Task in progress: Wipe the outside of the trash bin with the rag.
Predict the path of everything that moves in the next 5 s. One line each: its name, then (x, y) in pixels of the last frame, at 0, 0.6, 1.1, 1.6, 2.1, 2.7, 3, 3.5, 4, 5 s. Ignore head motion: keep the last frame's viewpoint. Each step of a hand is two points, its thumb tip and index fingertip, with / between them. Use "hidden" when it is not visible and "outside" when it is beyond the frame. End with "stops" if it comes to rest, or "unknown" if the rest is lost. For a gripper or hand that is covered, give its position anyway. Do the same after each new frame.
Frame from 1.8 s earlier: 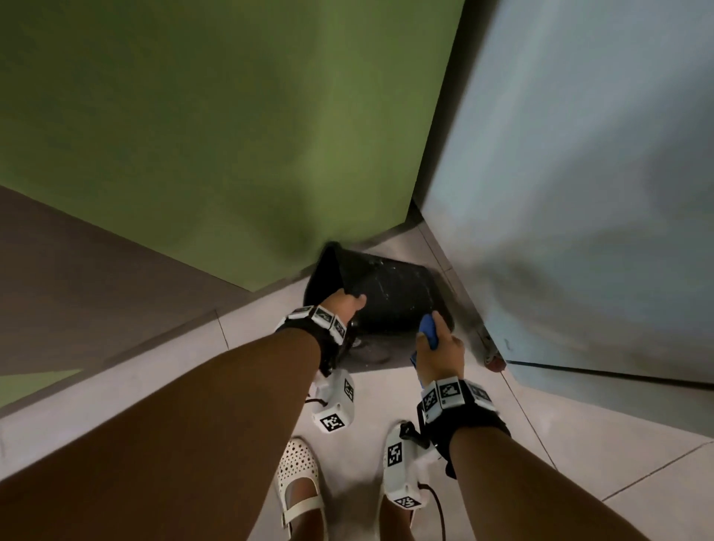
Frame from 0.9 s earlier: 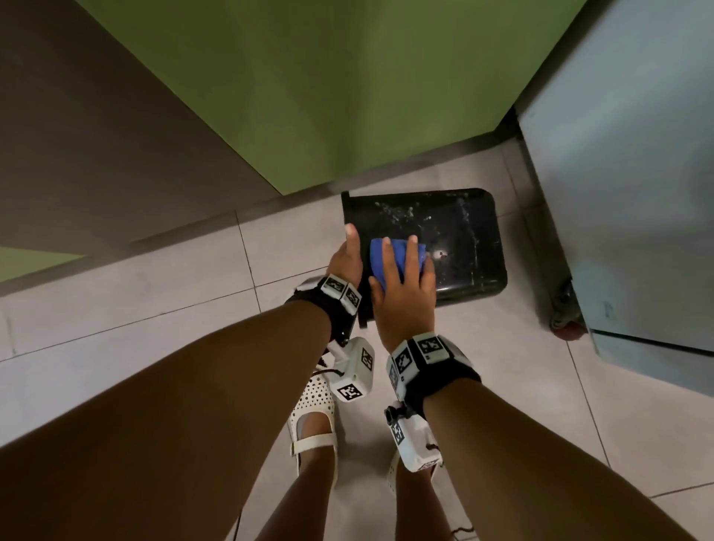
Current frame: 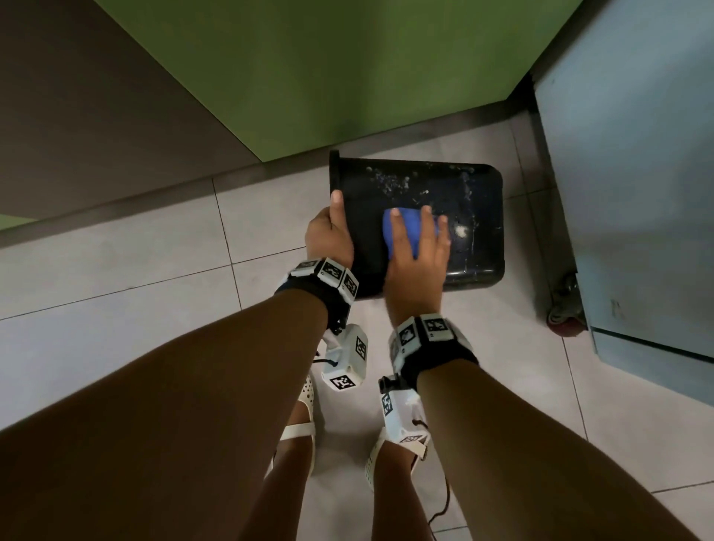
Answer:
blue rag: (408, 231) (389, 248) (478, 220) (378, 195) (383, 253) (475, 200) (389, 217) (490, 199) (464, 178) (489, 197)
left hand: (335, 187)/(355, 219) (331, 184)/(359, 212) (332, 186)/(357, 215) (329, 187)/(357, 214) (330, 189)/(358, 215) (333, 185)/(354, 224) (332, 189)/(356, 220) (332, 188)/(356, 219) (330, 187)/(348, 224) (328, 152)/(352, 175)
right hand: (388, 256)/(398, 211) (348, 269)/(367, 225) (461, 232)/(479, 198) (354, 211)/(358, 176) (348, 276)/(359, 236) (467, 199)/(500, 174) (358, 222)/(379, 197) (476, 198)/(501, 174) (452, 181)/(464, 152) (475, 197)/(499, 175)

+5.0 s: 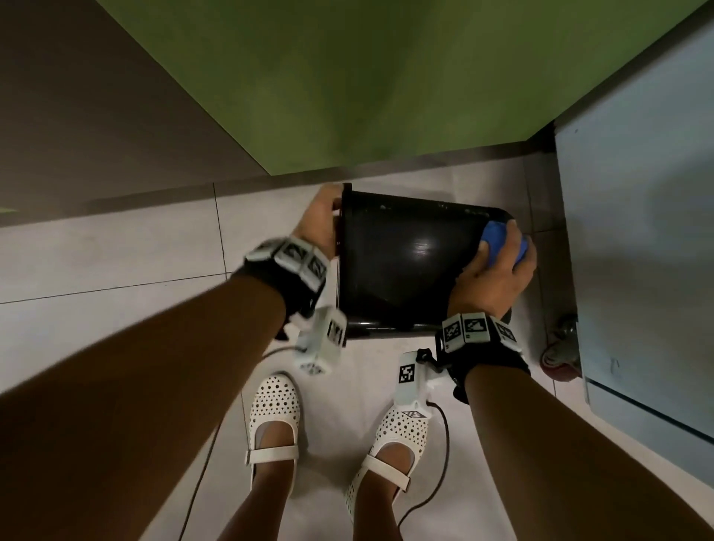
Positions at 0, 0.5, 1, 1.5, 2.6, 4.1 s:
black plastic trash bin: (422, 263) (443, 278) (432, 262) (441, 265) (438, 242) (437, 241)
blue rag: (502, 243) (427, 259) (515, 250) (425, 248) (443, 275) (400, 239)
left hand: (343, 181)/(365, 205) (367, 206)/(363, 212) (355, 187)/(377, 221) (356, 206)/(372, 224) (352, 205)/(370, 219) (352, 205)/(375, 234)
right hand: (488, 242)/(514, 221) (403, 262)/(427, 228) (497, 249)/(530, 223) (411, 252)/(423, 220) (428, 279)/(443, 247) (364, 239)/(378, 206)

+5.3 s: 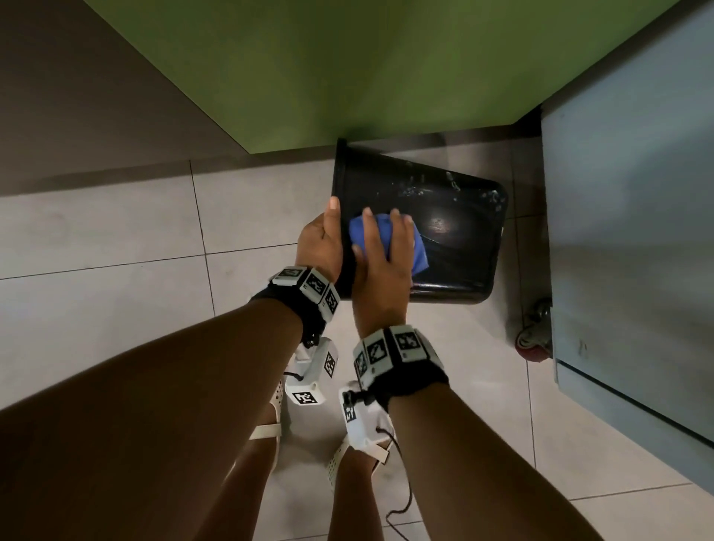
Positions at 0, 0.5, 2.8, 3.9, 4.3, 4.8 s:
black plastic trash bin: (419, 226) (418, 223) (414, 244) (408, 237) (411, 244) (411, 248)
blue rag: (387, 241) (471, 261) (419, 257) (497, 203) (415, 266) (392, 226)
left hand: (330, 191)/(356, 220) (329, 190)/(354, 219) (324, 197)/(308, 193) (327, 176)/(344, 219) (324, 185)/(347, 221) (325, 203)/(342, 220)
right hand: (359, 241)/(369, 208) (452, 265)/(476, 237) (385, 254)/(402, 225) (483, 207)/(507, 171) (383, 275)/(398, 238) (359, 228)/(366, 190)

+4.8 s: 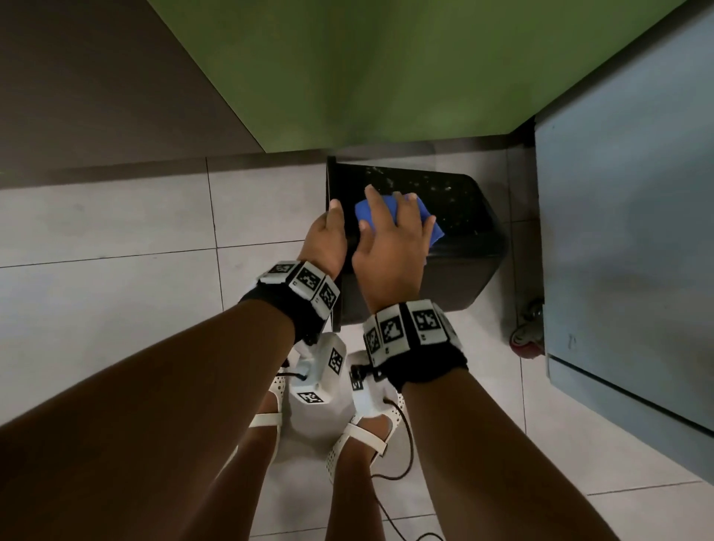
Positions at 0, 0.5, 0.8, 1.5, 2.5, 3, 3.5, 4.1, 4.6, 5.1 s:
black plastic trash bin: (414, 240) (409, 240) (410, 244) (409, 232) (407, 226) (405, 226) (409, 231) (408, 231) (403, 248) (414, 244)
blue rag: (397, 219) (490, 238) (489, 253) (446, 278) (426, 261) (451, 222) (388, 241) (465, 230) (459, 242) (388, 231)
left hand: (338, 196)/(351, 213) (336, 225)/(349, 232) (336, 234)/(351, 234) (339, 190)/(356, 218) (336, 190)/(351, 211) (337, 194)/(352, 214) (336, 198)/(353, 224) (344, 197)/(355, 211) (315, 173)/(311, 178) (335, 171)/(346, 192)
right hand: (368, 220)/(374, 186) (477, 234)/(498, 209) (478, 251)/(503, 229) (419, 277)/(445, 250) (397, 263)/(421, 236) (429, 213)/(454, 187) (358, 243)/(376, 211) (452, 233)/(478, 212) (443, 243)/(466, 223) (356, 237)/(369, 206)

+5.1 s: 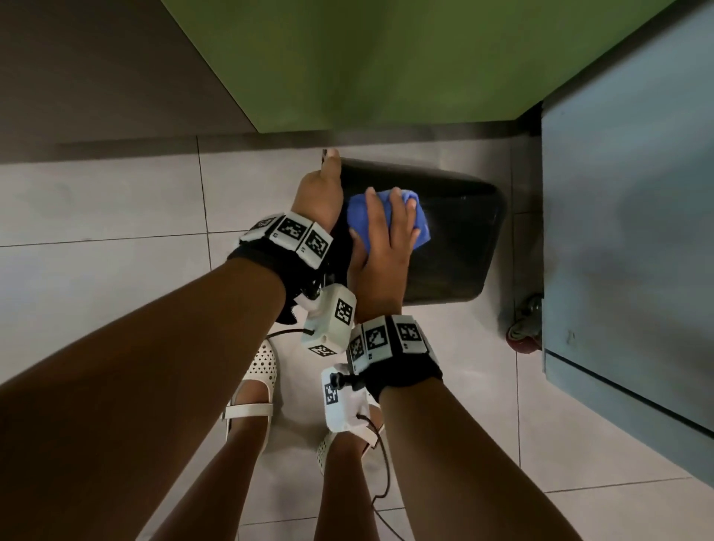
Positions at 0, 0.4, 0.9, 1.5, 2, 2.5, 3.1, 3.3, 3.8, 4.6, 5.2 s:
black plastic trash bin: (414, 232) (416, 228) (412, 230) (392, 235) (404, 205) (402, 204) (400, 203) (401, 204) (401, 203) stops
blue rag: (387, 218) (507, 209) (396, 201) (483, 255) (457, 248) (394, 255) (433, 233) (359, 238) (388, 204) (395, 190) (380, 205)
left hand: (332, 152)/(344, 175) (338, 158)/(351, 195) (324, 162)/(342, 187) (327, 198)/(353, 209) (322, 190)/(342, 216) (323, 173)/(346, 226) (320, 179)/(336, 228) (322, 179)/(344, 228) (320, 184)/(341, 227) stops
right hand: (353, 223)/(367, 191) (499, 212)/(533, 188) (366, 212)/(379, 170) (473, 259)/(503, 234) (428, 248)/(465, 227) (365, 257)/(394, 228) (415, 232)/(441, 209) (338, 250)/(355, 219) (354, 228)/(369, 182) (381, 202)/(385, 167) (358, 212)/(369, 185)

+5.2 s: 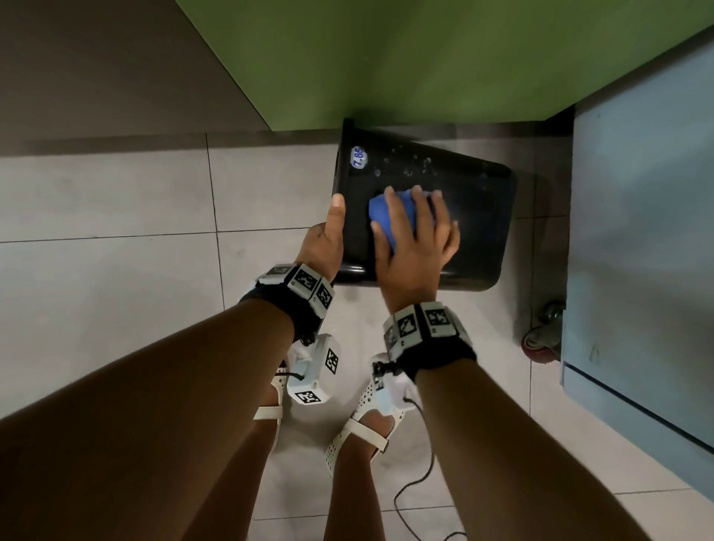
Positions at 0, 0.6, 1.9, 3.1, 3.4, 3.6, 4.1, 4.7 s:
black plastic trash bin: (423, 209) (422, 210) (413, 240) stops
blue rag: (400, 214) (435, 220) (469, 210) (390, 219) (463, 199) (508, 221) (393, 180) (442, 247)
left hand: (340, 192)/(356, 235) (337, 189)/(352, 229) (338, 154)/(355, 190) (335, 155)/(355, 187) (334, 154)/(352, 190) (331, 158)/(348, 191) (330, 159)/(352, 193) (333, 153)/(355, 189)
right hand: (377, 222)/(389, 193) (405, 229)/(419, 197) (455, 202)/(482, 186) (361, 226)/(373, 194) (443, 191)/(472, 172) (502, 219)/(533, 211) (368, 172)/(387, 153) (413, 254)/(437, 225)

